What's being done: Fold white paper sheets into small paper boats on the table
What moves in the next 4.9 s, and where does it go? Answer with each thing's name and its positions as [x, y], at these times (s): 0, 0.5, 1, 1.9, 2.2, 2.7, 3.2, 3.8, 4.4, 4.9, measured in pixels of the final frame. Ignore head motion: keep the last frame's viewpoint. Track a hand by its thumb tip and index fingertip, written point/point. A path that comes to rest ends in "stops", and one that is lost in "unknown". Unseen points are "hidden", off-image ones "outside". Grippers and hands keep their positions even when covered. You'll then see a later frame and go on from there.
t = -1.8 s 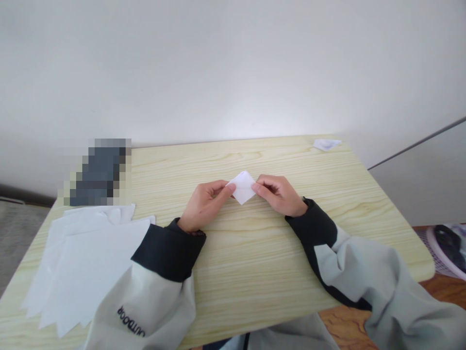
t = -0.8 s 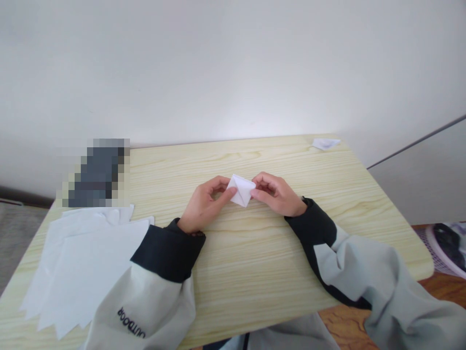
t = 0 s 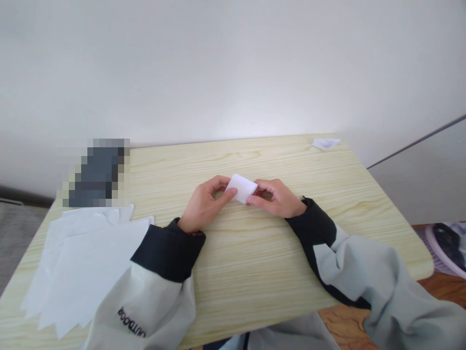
left hand: [240, 190]/[238, 186] [243, 196]/[239, 196] [243, 197]/[240, 194] [236, 188]/[237, 187] [233, 193]/[239, 190] [237, 193]/[238, 192] [236, 192]/[233, 195] [235, 189]/[227, 192] [233, 189]/[232, 189] [234, 189]/[237, 188]
right hand: [247, 201]/[250, 203] [247, 197]/[251, 201] [249, 190]/[249, 189] [250, 189]/[248, 189] [250, 193]/[248, 194] [248, 190]/[250, 194] [247, 191]/[253, 195] [247, 189]/[252, 192] [248, 189]/[249, 188] [252, 193]/[239, 199]

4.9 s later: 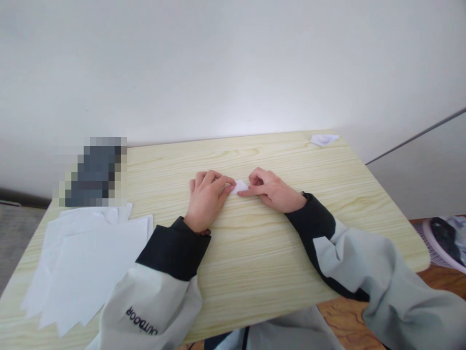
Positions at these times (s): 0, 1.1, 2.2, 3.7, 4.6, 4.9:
left hand: [232, 187]/[235, 186] [236, 189]/[239, 186] [234, 186]/[235, 186] [240, 192]/[239, 186] [242, 194]/[242, 194] [237, 183]/[234, 187]
right hand: [251, 190]/[238, 197] [248, 193]/[244, 188] [252, 189]/[248, 191] [252, 191]/[254, 196] [250, 193]/[251, 198] [251, 191]/[254, 195]

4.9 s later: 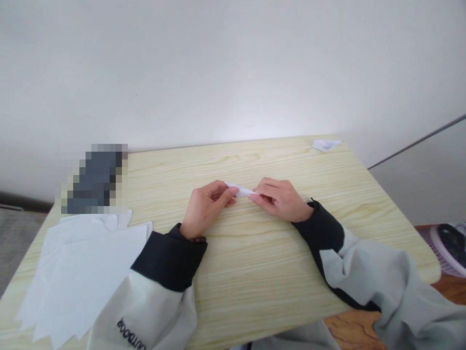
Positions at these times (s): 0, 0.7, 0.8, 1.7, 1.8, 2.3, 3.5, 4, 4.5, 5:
left hand: [238, 189]/[235, 193] [242, 197]/[244, 186] [243, 198]/[243, 182] [242, 196]/[241, 177] [240, 196]/[240, 178] [238, 193]/[238, 181] [238, 188]/[237, 182] [239, 190]/[236, 187] [238, 188]/[236, 188] [237, 186]/[235, 187]
right hand: [252, 198]/[255, 201] [249, 208]/[254, 210] [249, 207]/[253, 209] [244, 195]/[249, 202] [246, 194]/[250, 201] [245, 193]/[244, 187] [250, 191]/[243, 193] [244, 195]/[245, 188] [238, 203]/[242, 199] [237, 204]/[245, 203]

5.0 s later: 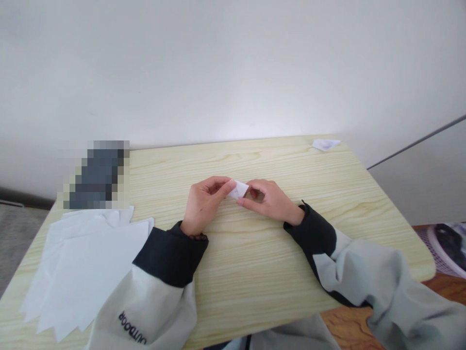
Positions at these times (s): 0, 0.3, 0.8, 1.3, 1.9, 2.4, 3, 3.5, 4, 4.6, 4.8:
left hand: [237, 183]/[235, 185] [239, 186]/[238, 188] [239, 188]/[237, 186] [240, 187]/[238, 186] [241, 189]/[239, 191] [240, 190]/[240, 194] [246, 196]/[240, 192] [244, 194]/[240, 192] [243, 191]/[240, 191] [231, 180]/[229, 182] [223, 173]/[220, 176]
right hand: [237, 202]/[245, 200] [237, 200]/[253, 207] [239, 197]/[251, 204] [240, 198]/[251, 205] [243, 193]/[244, 198] [245, 194]/[244, 197] [248, 186]/[247, 186] [248, 186]/[246, 185] [244, 191]/[245, 193] [250, 183]/[250, 184] [253, 179]/[253, 180]

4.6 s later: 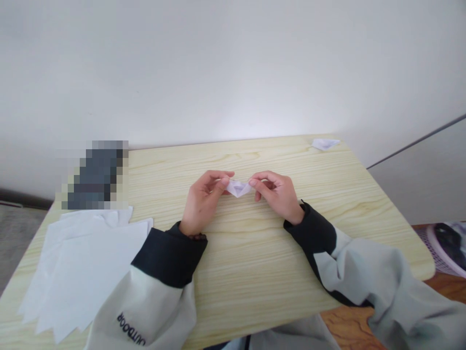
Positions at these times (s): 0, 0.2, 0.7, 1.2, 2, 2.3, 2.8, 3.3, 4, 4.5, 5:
left hand: [231, 179]/[229, 182] [223, 173]/[219, 175] [228, 182]/[222, 174] [235, 192]/[238, 183] [238, 192]/[237, 191] [239, 191]/[236, 190] [239, 191]/[236, 189] [239, 191]/[235, 184] [238, 189]/[235, 185] [234, 182]/[235, 179] [239, 192]/[240, 183]
right hand: [250, 182]/[250, 184] [253, 178]/[252, 180] [256, 179]/[255, 179] [251, 184]/[249, 183] [246, 194]/[244, 189] [246, 194]/[245, 192] [247, 192]/[246, 193] [246, 190]/[246, 190] [245, 188]/[245, 186] [249, 182]/[248, 179] [249, 182]/[250, 183]

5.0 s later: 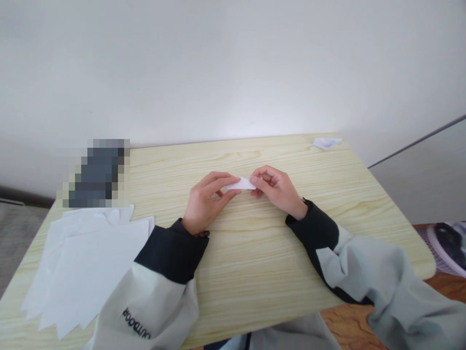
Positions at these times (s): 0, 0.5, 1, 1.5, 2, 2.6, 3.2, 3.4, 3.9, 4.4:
left hand: [240, 191]/[241, 181] [237, 189]/[239, 185] [240, 191]/[241, 190] [239, 192]/[241, 192] [239, 193]/[241, 193] [235, 192]/[238, 191] [237, 187]/[236, 188] [239, 191]/[237, 188] [237, 188]/[235, 190] [234, 187]/[233, 177]
right hand: [250, 180]/[251, 182] [248, 189]/[244, 186] [246, 189]/[245, 191] [245, 192]/[245, 192] [246, 194]/[245, 194] [248, 191]/[246, 192] [247, 185]/[244, 187] [247, 188]/[244, 186] [248, 184]/[244, 183] [251, 179]/[248, 176]

